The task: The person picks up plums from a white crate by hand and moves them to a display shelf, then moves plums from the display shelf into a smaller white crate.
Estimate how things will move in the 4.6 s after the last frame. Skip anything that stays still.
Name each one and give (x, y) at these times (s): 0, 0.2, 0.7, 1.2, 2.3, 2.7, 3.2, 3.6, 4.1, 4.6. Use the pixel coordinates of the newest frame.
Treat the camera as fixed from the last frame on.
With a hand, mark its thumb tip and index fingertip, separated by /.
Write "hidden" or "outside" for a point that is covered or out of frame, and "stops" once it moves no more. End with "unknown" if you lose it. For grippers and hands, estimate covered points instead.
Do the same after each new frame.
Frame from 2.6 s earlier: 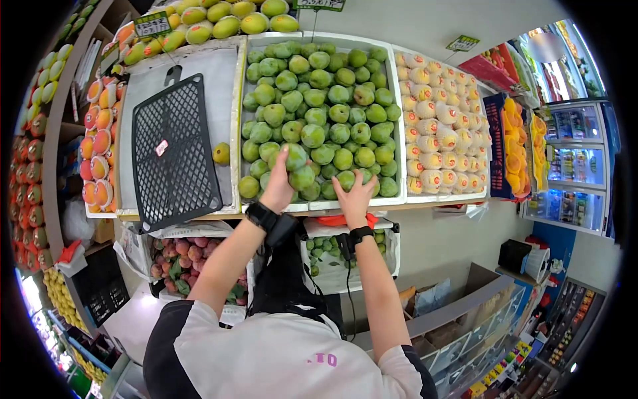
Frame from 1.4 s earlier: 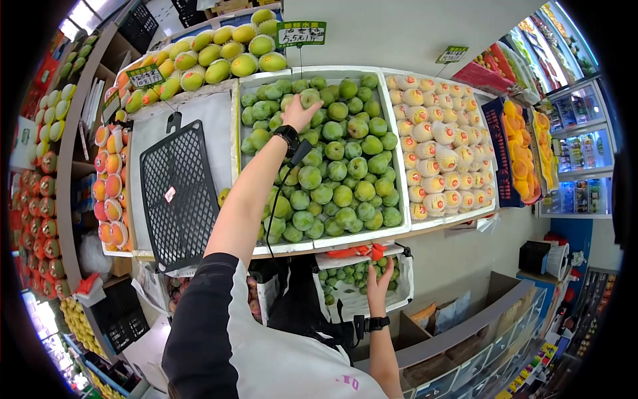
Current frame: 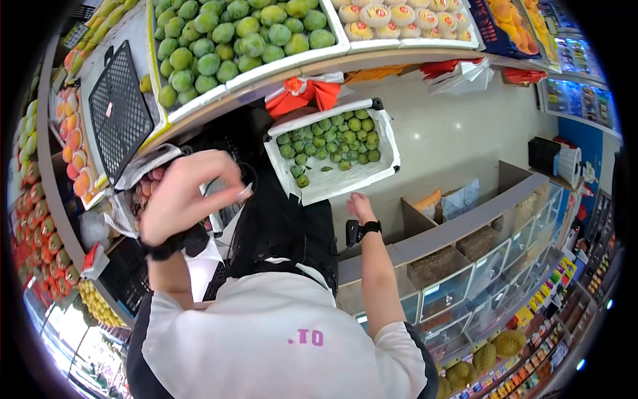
yellow-green plum: hidden hidden hidden hidden hidden (329, 180) (295, 177) (175, 97) outside outside
green plum: hidden hidden hidden (297, 168) (295, 170) (293, 177) (290, 195) (198, 125) outside hidden
green plum: hidden hidden hidden hidden (333, 159) (358, 159) (386, 261) (454, 189) (250, 10) outside
green plum: hidden hidden hidden hidden hidden (373, 153) (403, 260) (501, 207) outside outside
left hand: (246, 191)/(236, 184) (294, 185)/(286, 181) (307, 181)/(309, 180) (304, 180)/(308, 176) (303, 180)/(303, 178) (326, 188)/(327, 175) (295, 181)/(295, 167) (157, 101)/(196, 94) outside outside
right hand: (352, 194)/(350, 193) (352, 195)/(350, 192) (338, 168)/(341, 159) (330, 156)/(345, 155) (327, 160)/(340, 160) (378, 154)/(363, 152) (412, 249)/(395, 250) (516, 192)/(476, 174) outside outside

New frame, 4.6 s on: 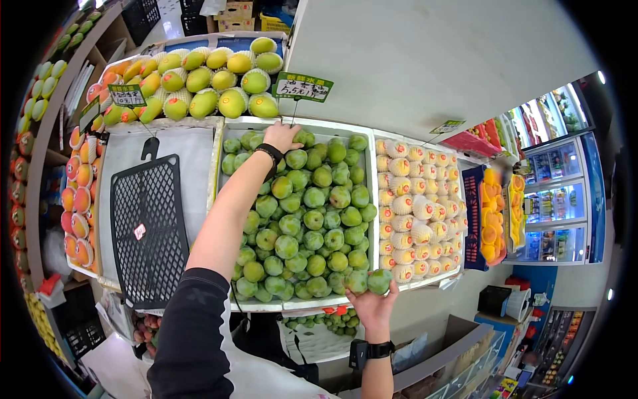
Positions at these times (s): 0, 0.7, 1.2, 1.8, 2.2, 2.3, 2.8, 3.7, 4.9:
green plum: (357, 281) (346, 262) (251, 220) (217, 220) (297, 199) (328, 175) (350, 158) hidden hidden
green plum: (379, 281) (370, 263) (367, 215) (354, 174) (339, 172) hidden hidden hidden hidden
left hand: (302, 146)/(297, 125) (342, 250)/(355, 216) (257, 239)/(255, 202) (227, 235)/(220, 200) (291, 221)/(287, 178) (264, 217)/(259, 177) (153, 299)/(149, 286) (332, 371)/(340, 364) (298, 323)/(301, 317)
right hand: (395, 280)/(371, 273) (385, 263)/(361, 251) (362, 216)/(362, 210) (347, 179)/(362, 167) (298, 206)/(301, 182) (325, 181)/(333, 165) (347, 161)/(359, 149) (383, 348)/(380, 352) (314, 320)/(312, 326)

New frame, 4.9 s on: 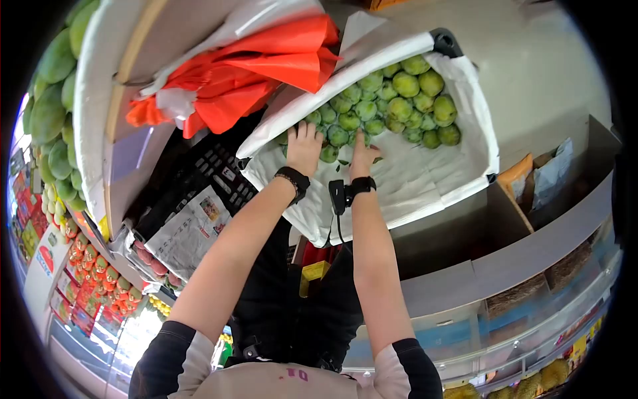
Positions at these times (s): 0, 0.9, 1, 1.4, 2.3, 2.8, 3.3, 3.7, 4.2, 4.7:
green plum: hidden hidden hidden (338, 134) (467, 269) outside outside hidden hidden hidden
green plum: (360, 139) (370, 162) (364, 160) (377, 183) (432, 303) outside outside outside outside outside
left hand: (313, 152)/(315, 138) (302, 147)/(303, 137) (302, 149)/(302, 140) (301, 156)/(299, 149) (370, 198)/(358, 170) unknown
right hand: (358, 132)/(368, 146) (390, 153)/(379, 140) (376, 148)/(367, 141) (328, 136)/(350, 138) (465, 307)/(467, 220) outside unknown

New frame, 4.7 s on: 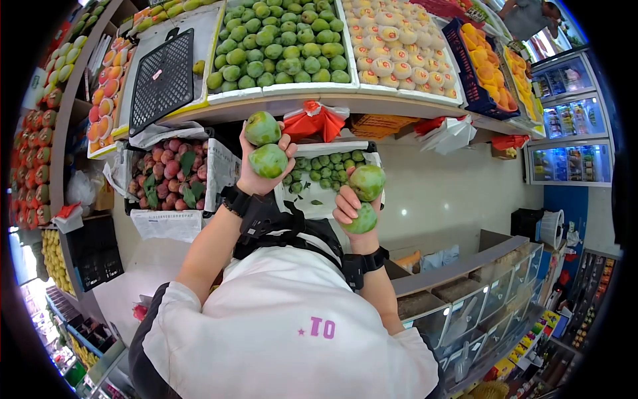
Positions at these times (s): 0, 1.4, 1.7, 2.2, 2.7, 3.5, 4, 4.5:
green plum: (262, 129) (296, 135) (208, 88) (203, 29) (219, 23) (219, 36) stops
green plum: (268, 161) (280, 155) (221, 113) hidden hidden hidden hidden hidden
green plum: (367, 183) (374, 159) (384, 101) (319, 52) (293, 47) (247, 48) (210, 47) (214, 50)
green plum: (359, 217) (367, 197) (390, 134) (322, 71) (292, 60) (253, 65) (241, 61) (269, 48)
left hand: (249, 123)/(283, 125) (298, 153)/(288, 111) (201, 86)/(215, 84) (208, 24)/(200, 32) (223, 21)/(212, 19) (238, 43)/(245, 36) (216, 53)/(212, 40) (222, 60)/(214, 46)
right hand: (383, 178)/(354, 169) (397, 156)/(373, 138) (402, 95)/(376, 96) (333, 46)/(316, 53) (305, 39)/(292, 47) (261, 46)/(250, 57) (248, 46)/(236, 55) (279, 38)/(275, 43)

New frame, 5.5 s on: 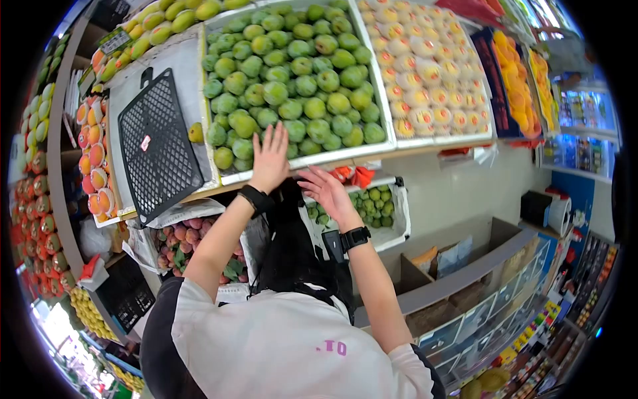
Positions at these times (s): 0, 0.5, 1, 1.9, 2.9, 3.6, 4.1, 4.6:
green plum: hidden hidden hidden hidden (347, 232) (309, 251) (233, 312) (213, 186)
green plum: hidden hidden hidden hidden (398, 252) (459, 329) (469, 262) (401, 120)
green plum: hidden hidden hidden hidden (413, 249) (478, 324) (493, 251) (411, 97)
left hand: (283, 159)/(284, 130) (334, 233)/(339, 217) (332, 216)/(336, 208) (328, 205)/(334, 197) (353, 231)/(349, 225) (302, 245)/(310, 240) (231, 328)/(220, 294) (210, 185)/(217, 171)
right hand: (323, 171)/(311, 167) (371, 247)/(367, 247) (344, 226)/(346, 222) (322, 208)/(326, 212) (422, 252)/(407, 243) (487, 325)/(469, 319) (510, 258)/(479, 241) (426, 94)/(404, 95)

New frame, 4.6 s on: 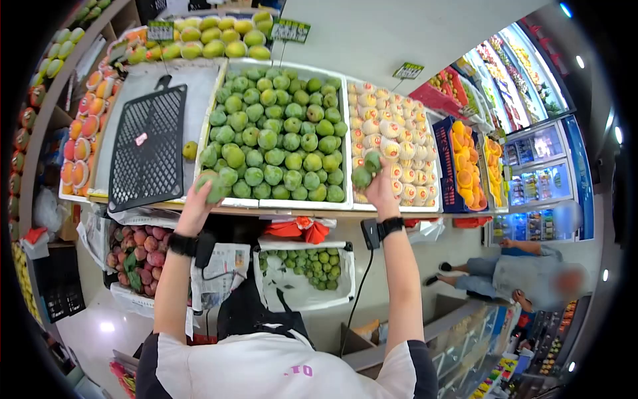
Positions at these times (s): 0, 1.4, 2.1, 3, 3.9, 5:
green plum: (373, 161) (321, 270) hidden hidden hidden hidden
left hand: (208, 182)/(215, 176) (325, 261)/(325, 263) (339, 205)/(345, 190) (293, 296)/(296, 292) (244, 283)/(241, 280) (254, 278)/(250, 265)
right hand: (384, 158)/(368, 159) (338, 286)/(332, 280) (333, 322)/(330, 318) (305, 342)/(302, 340) (321, 336)/(318, 334) (334, 293)/(334, 291)

